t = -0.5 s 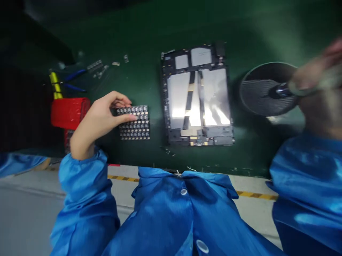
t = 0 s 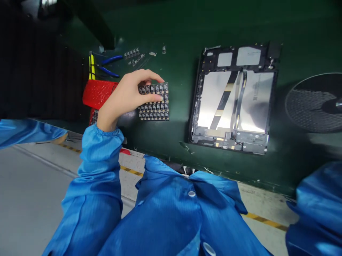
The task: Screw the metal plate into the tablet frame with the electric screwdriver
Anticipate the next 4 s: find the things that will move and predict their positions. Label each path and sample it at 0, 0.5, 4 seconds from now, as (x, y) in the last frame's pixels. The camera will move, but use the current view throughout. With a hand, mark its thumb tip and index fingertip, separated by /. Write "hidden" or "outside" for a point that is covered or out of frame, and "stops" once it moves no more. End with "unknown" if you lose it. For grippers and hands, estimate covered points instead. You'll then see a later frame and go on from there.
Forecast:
sheet of small metal plates: (153, 102) (171, 100) (162, 95)
left hand: (165, 97)/(163, 83) (193, 88)/(185, 87) (204, 117)/(202, 104)

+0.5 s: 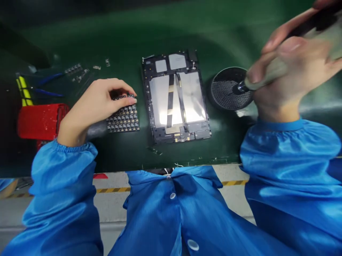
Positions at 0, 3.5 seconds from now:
sheet of small metal plates: (122, 114) (113, 112)
electric screwdriver: (299, 55) outside
left hand: (140, 99)/(136, 98) (159, 122)/(155, 110)
right hand: (290, 41)/(295, 17) (310, 30)/outside

